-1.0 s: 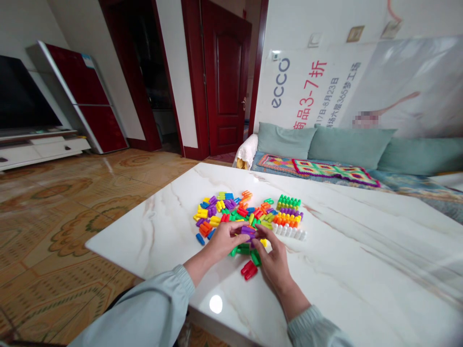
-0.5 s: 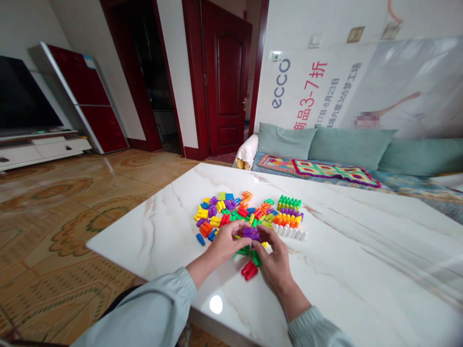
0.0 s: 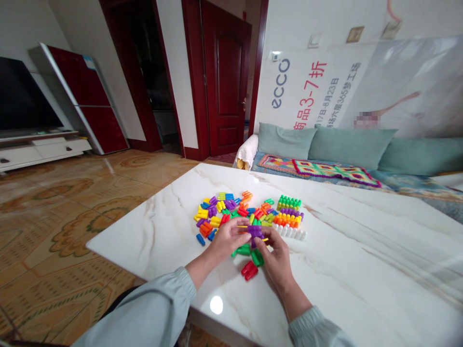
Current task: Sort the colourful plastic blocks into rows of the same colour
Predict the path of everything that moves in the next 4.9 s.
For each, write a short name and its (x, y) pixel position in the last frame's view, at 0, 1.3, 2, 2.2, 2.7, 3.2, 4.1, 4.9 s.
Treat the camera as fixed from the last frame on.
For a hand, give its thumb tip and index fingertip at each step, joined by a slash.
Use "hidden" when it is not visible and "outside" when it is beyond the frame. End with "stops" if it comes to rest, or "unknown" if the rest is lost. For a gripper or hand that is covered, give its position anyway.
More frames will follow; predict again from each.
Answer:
purple block: (255, 232) (257, 233) (257, 233) (257, 233) (257, 233) (257, 233) (256, 243) (256, 243)
left hand: (251, 237)/(249, 222) (228, 233)/(219, 227) (230, 226)/(218, 228) (230, 226)/(218, 229) (230, 224)/(218, 229) (230, 227)/(218, 228) (231, 250)/(225, 218) (221, 197)/(225, 188)

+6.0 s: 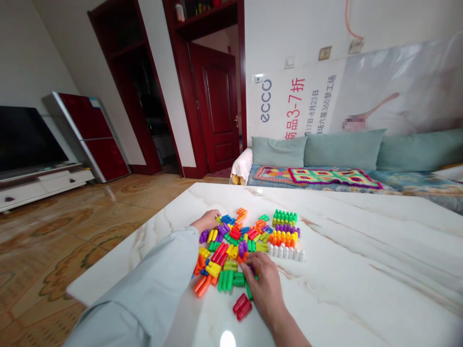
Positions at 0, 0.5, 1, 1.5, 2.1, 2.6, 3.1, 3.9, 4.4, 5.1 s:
blue block: (228, 220) (228, 220) (229, 228) (239, 250) (242, 261) (251, 262) (230, 264) stops
purple block: hidden hidden hidden hidden hidden hidden hidden (226, 232) (237, 248) (239, 249)
lime green block: hidden hidden hidden hidden hidden hidden hidden (232, 244) (251, 258) (254, 260)
left hand: (224, 218)/(222, 215) (213, 228)/(218, 227) (226, 234)/(235, 227) (243, 255)/(239, 247) (248, 264)/(246, 271) (251, 282)/(249, 303) (219, 249)/(225, 242) (229, 238)/(232, 230) (242, 252)/(245, 245) (231, 246)/(232, 232)
right hand: (244, 263)/(243, 269) (243, 264)/(244, 270) (243, 264)/(243, 270) (245, 263)/(246, 254) (248, 264)/(248, 270) (254, 259)/(253, 259) (253, 261)/(252, 250) (249, 262)/(250, 255) (245, 265)/(246, 254) (257, 267)/(253, 245)

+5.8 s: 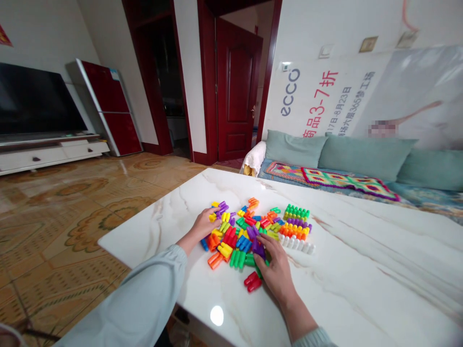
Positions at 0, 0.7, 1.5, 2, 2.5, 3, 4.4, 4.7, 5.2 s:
blue block: (244, 244) (244, 244) (244, 244) (244, 244) (244, 244) (244, 244) (244, 244) (249, 248) (259, 249)
blue block: hidden hidden hidden (251, 213) (261, 247) (267, 243) (286, 247) stops
left hand: (221, 222)/(221, 209) (245, 243)/(254, 235) (244, 216)/(248, 208) (246, 218)/(250, 214) (260, 250)/(260, 241) (251, 245)/(254, 238) (247, 257)/(254, 247) (239, 253)/(252, 242) (250, 252)/(257, 247)
right hand: (258, 254)/(256, 238) (257, 254)/(253, 240) (256, 251)/(253, 242) (261, 245)/(263, 234) (265, 245)/(263, 241) (270, 243)/(268, 239) (288, 246)/(288, 243) (273, 249)/(270, 247) (261, 253)/(259, 247)

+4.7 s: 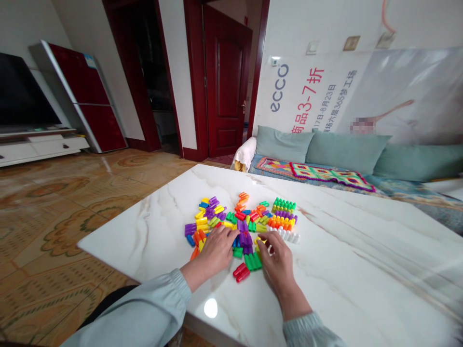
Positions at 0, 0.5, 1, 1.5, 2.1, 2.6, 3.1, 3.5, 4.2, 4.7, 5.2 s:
blue block: (237, 241) (246, 241) (294, 240) (288, 243) stops
blue block: (203, 205) (203, 205) (203, 205) (203, 205) (203, 205) (203, 205) (206, 205) (209, 205) (218, 210) (256, 247) (276, 240)
left hand: (228, 246)/(241, 235) (238, 244)/(245, 239) (247, 255)/(249, 253) (249, 279)/(255, 280) (245, 266)/(250, 276) (245, 270)/(252, 267) (209, 207)/(212, 202) (209, 208)/(215, 204) (218, 214)/(224, 207) (258, 242)/(253, 235) (259, 244)/(259, 245)
right hand: (260, 241)/(257, 239) (248, 245)/(247, 239) (298, 243)/(299, 241) (293, 246)/(292, 241) (293, 242)/(294, 238) (293, 241)/(293, 239) (288, 242)/(288, 239) (287, 241)/(288, 239) (283, 242)/(283, 240) (255, 257)/(254, 238) (280, 245)/(278, 238)

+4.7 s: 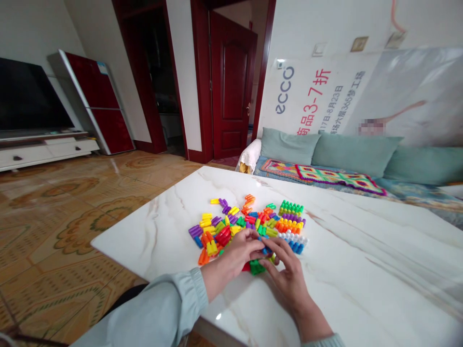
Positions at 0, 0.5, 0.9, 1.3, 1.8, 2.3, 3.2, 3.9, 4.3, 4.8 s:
blue block: (265, 251) (286, 244) (306, 250) stops
red block: hidden hidden hidden hidden hidden hidden (223, 235) (235, 240) (233, 238) (235, 218)
blue block: (198, 242) (198, 242) (198, 242) (198, 242) (198, 242) (198, 242) hidden (172, 262) (168, 267) (162, 274)
left hand: (267, 245)/(262, 238) (268, 247)/(268, 248) (271, 292)/(280, 293) (267, 292)/(277, 290) (274, 311)/(281, 295) (273, 312)/(285, 297) (213, 265)/(220, 233) (233, 256)/(239, 234) (232, 246)/(238, 239) (236, 221)/(240, 217)
right hand: (264, 260)/(263, 241) (289, 248)/(287, 241) (314, 249)/(309, 244) (317, 249)/(319, 244) (336, 250)/(329, 248) (335, 250)/(326, 248) (333, 250)/(324, 248) (332, 249)/(322, 247) (328, 246)/(321, 245) (301, 240)/(296, 236)

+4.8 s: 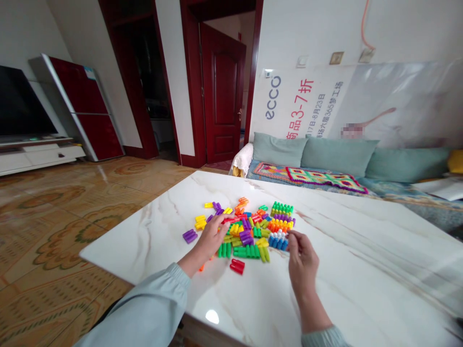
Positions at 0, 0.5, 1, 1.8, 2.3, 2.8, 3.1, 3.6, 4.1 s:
red block: (229, 221) (249, 244) (255, 228) (284, 242) (277, 252) stops
red block: hidden (244, 251) (237, 237) hidden hidden hidden hidden hidden hidden
dark red block: (237, 266) (237, 266) (237, 266) (237, 266) (237, 266) (237, 266) (237, 266) (238, 267) (245, 259)
blue block: (157, 279) (150, 287) stops
left hand: (229, 224)/(233, 219) (248, 238)/(248, 245) (242, 238)/(236, 235) (254, 270)/(258, 259) (262, 290)/(266, 270) (230, 238)/(233, 236) (228, 264)/(234, 258) (236, 271)/(239, 264) (252, 264)/(249, 264)
right hand: (290, 237)/(286, 234) (258, 239)/(258, 237) (259, 239)/(264, 229) (286, 245)/(290, 242) (283, 250)/(283, 246) (289, 247)/(289, 244) (286, 247)/(285, 243) (274, 252)/(273, 249) (253, 267)/(248, 262)

